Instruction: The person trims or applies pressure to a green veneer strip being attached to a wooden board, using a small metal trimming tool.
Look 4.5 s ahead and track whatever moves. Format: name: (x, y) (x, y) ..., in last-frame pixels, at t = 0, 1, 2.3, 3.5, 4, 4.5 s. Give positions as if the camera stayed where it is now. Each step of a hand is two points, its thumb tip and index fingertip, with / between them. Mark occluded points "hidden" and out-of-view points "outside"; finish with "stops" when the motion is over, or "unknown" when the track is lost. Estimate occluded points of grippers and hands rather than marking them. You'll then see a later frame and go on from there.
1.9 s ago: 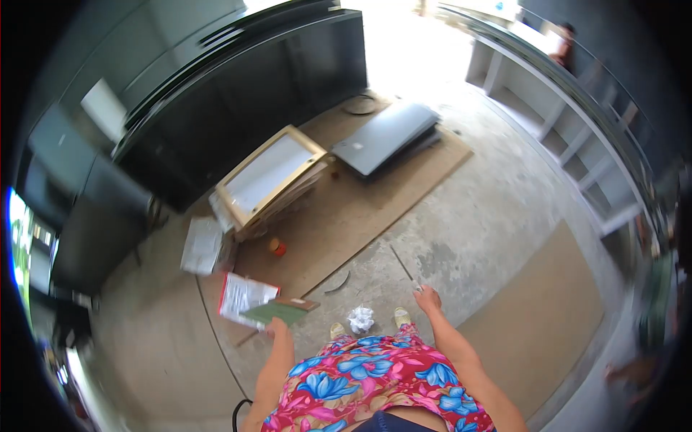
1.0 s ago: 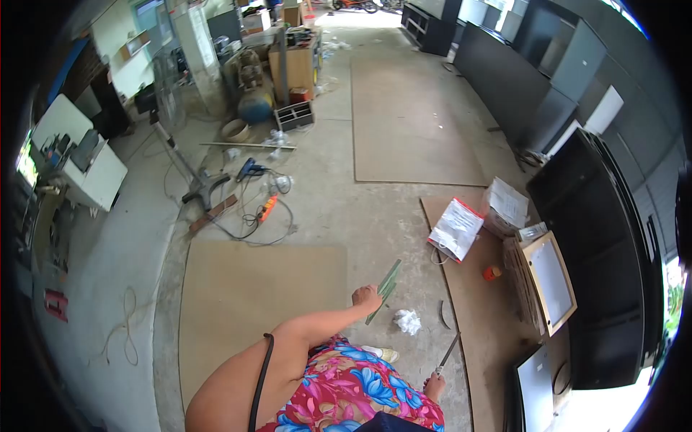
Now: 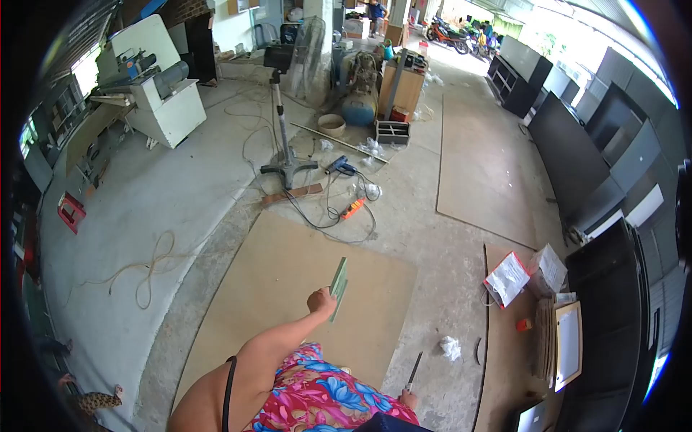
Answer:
green grooved board with brown end: (338, 287) (181, 213) (157, 195) (124, 223) (94, 223) (80, 212)
long metal trimming blade with wrapped handle: (413, 377) (280, 278) (195, 269) (155, 291) (115, 280) (117, 248)
left hand: (335, 296)/(328, 295) (179, 218)/(177, 220) (150, 203)/(151, 201) (118, 227)/(121, 224) (90, 229)/(91, 226) (78, 214)/(78, 213)
right hand: (404, 390)/(404, 394) (274, 289)/(274, 295) (186, 279)/(184, 284) (149, 301)/(148, 305) (111, 290)/(111, 294) (116, 250)/(115, 255)

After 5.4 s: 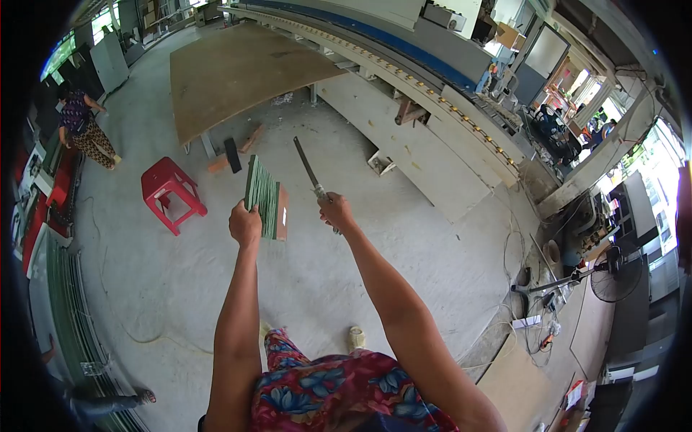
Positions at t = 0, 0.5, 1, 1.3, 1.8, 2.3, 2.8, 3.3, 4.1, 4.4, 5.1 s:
green grooved board with brown end: (266, 200) (209, 163) (189, 122) (177, 110) (130, 123) (118, 121) (130, 105) (133, 101) (150, 70) (154, 60) (154, 50)
long metal trimming blade with wrapped handle: (315, 181) (251, 155) (234, 133) (220, 122) (167, 142) (156, 137) (159, 119) (155, 113) (165, 84) (169, 69) (174, 62)
left hand: (254, 205)/(247, 201) (199, 165)/(197, 159) (181, 126)/(181, 123) (169, 115)/(169, 112) (125, 127)/(126, 124) (114, 124)/(116, 121) (126, 108)/(127, 106) (130, 102)/(132, 100) (148, 70)/(149, 69) (151, 61)/(153, 60) (154, 48)/(155, 48)
right hand: (319, 199)/(321, 205) (245, 167)/(246, 171) (229, 140)/(228, 144) (214, 129)/(214, 133) (163, 146)/(162, 150) (152, 141)/(151, 145) (156, 123)/(155, 126) (152, 116)/(151, 118) (162, 87)/(161, 88) (166, 73)/(165, 74) (172, 64)/(171, 66)

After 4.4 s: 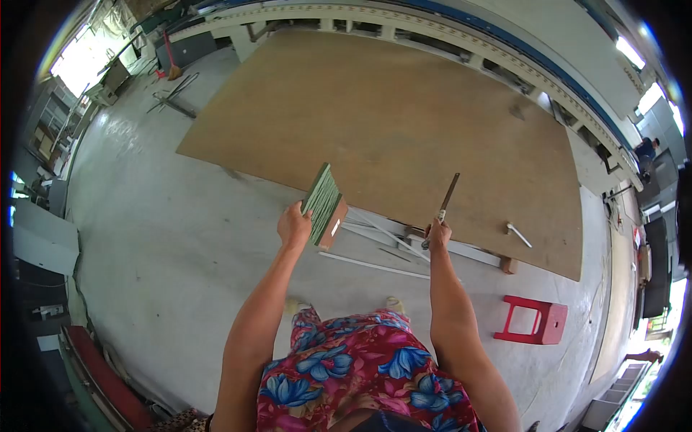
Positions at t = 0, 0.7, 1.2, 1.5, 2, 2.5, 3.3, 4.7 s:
green grooved board with brown end: (325, 206) (175, 167) (143, 131) (137, 124) (134, 129) (127, 124) (108, 131) (93, 117)
long metal trimming blade with wrapped handle: (443, 207) (317, 166) (239, 133) (218, 154) (211, 155) (204, 118) (153, 111) (127, 103)
left hand: (309, 213)/(301, 206) (169, 163)/(168, 160) (135, 131)/(137, 131) (131, 126)/(132, 126) (126, 131)/(129, 130) (123, 126)/(123, 125) (106, 131)/(106, 132) (91, 118)/(92, 117)
right hand: (435, 218)/(434, 224) (309, 174)/(306, 180) (236, 144)/(234, 149) (213, 163)/(212, 167) (206, 164)/(205, 168) (199, 126)/(199, 130) (151, 117)/(150, 120) (126, 106)/(125, 108)

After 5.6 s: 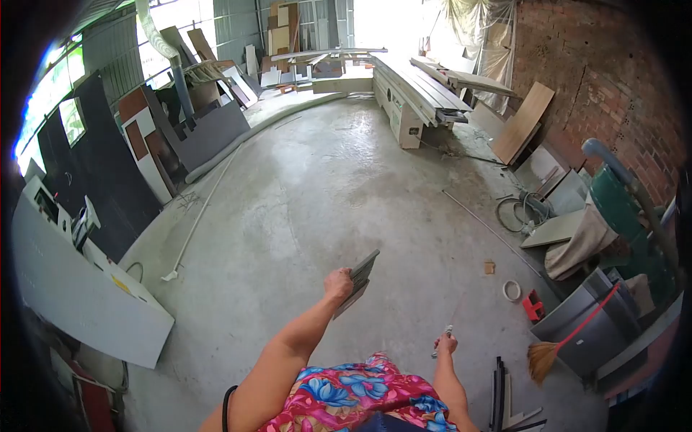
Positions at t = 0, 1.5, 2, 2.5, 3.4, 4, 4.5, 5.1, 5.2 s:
green grooved board with brown end: (358, 283) (303, 124) (289, 105) (275, 93) (258, 79) (255, 79) (253, 77) stops
long metal trimming blade with wrapped handle: (449, 328) (367, 144) (322, 103) (304, 91) (276, 76) (272, 74) stops
left hand: (346, 279)/(350, 272) (299, 121)/(300, 121) (285, 104)/(284, 104) (273, 92)/(272, 93) (257, 80)/(255, 80) (253, 79)/(250, 79) (251, 76)/(250, 77) stops
right hand: (444, 333)/(442, 336) (364, 146)/(363, 148) (321, 108)/(321, 109) (304, 94)/(304, 96) (277, 78)/(278, 80) (273, 75)/(274, 76) (272, 76)/(273, 78) stops

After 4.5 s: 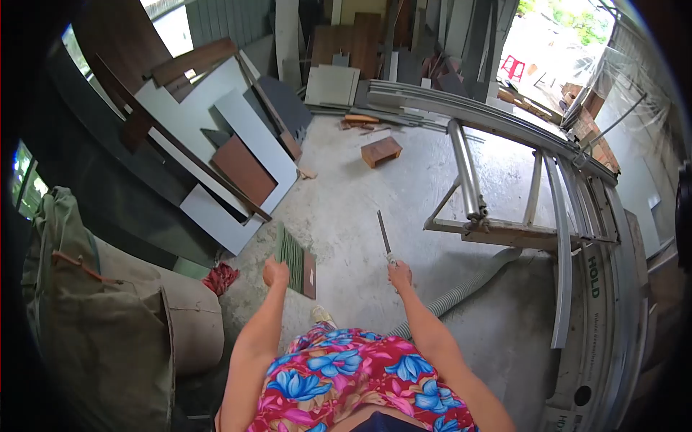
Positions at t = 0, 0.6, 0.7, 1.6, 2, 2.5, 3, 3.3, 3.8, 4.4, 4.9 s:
green grooved board with brown end: (295, 262) (277, 162) (278, 152) (306, 79) (327, 69) (349, 59) (355, 59) (363, 63) (393, 63) (423, 70) (423, 75)
long metal trimming blade with wrapped handle: (387, 245) (355, 169) (350, 159) (352, 95) (379, 90) (386, 95) (375, 104) (379, 112) (413, 106) (422, 105) (411, 92)
left hand: (285, 262)/(276, 257) (271, 167)/(268, 165) (270, 156)/(267, 153) (301, 82)/(299, 81) (321, 70)/(319, 70) (344, 60)/(344, 59) (352, 59)/(352, 59) (360, 62)/(361, 63) (391, 63)/(393, 63) (421, 69)/(422, 70) (419, 76)/(420, 76)
right hand: (389, 265)/(390, 268) (355, 181)/(357, 185) (350, 171)/(352, 174) (348, 101)/(348, 105) (373, 95)/(373, 98) (376, 96)/(376, 99) (366, 103)/(364, 105) (368, 110)/(368, 113) (403, 104)/(403, 108) (414, 101)/(414, 106) (403, 86)/(402, 94)

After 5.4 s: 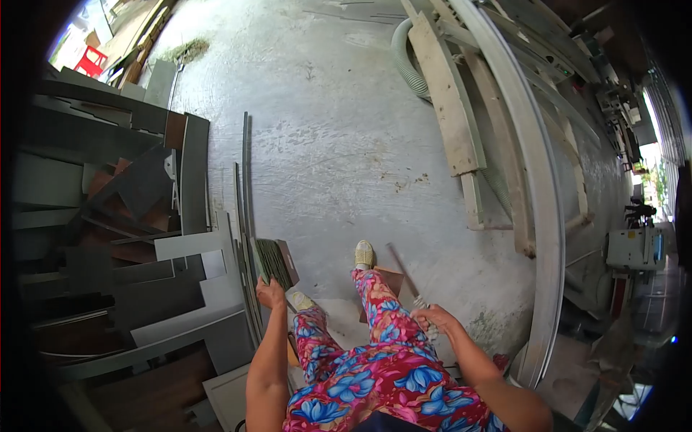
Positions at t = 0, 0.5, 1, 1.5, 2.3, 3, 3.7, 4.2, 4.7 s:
green grooved board with brown end: (276, 264) (293, 226) (288, 229) (288, 235) (300, 247) (317, 318) stops
long metal trimming blade with wrapped handle: (412, 288) (398, 246) (402, 259) (390, 241) (369, 213) (351, 219) (351, 221) (349, 224) hidden
left hand: (272, 275)/(265, 273) (289, 240)/(286, 239) (279, 241)/(273, 241) (280, 250)/(276, 247) (291, 275)/(287, 277) (315, 362)/(308, 355) (374, 411)/(377, 407) (396, 428)/(400, 427) (349, 395)/(355, 389)
right hand: (415, 313)/(417, 318) (398, 261)/(401, 264) (396, 274)/(399, 277) (399, 273)/(401, 275) (394, 259)/(396, 258) (347, 251)/(348, 248) (355, 256)/(355, 252) (361, 259)/(361, 256) (350, 262)/(350, 259)

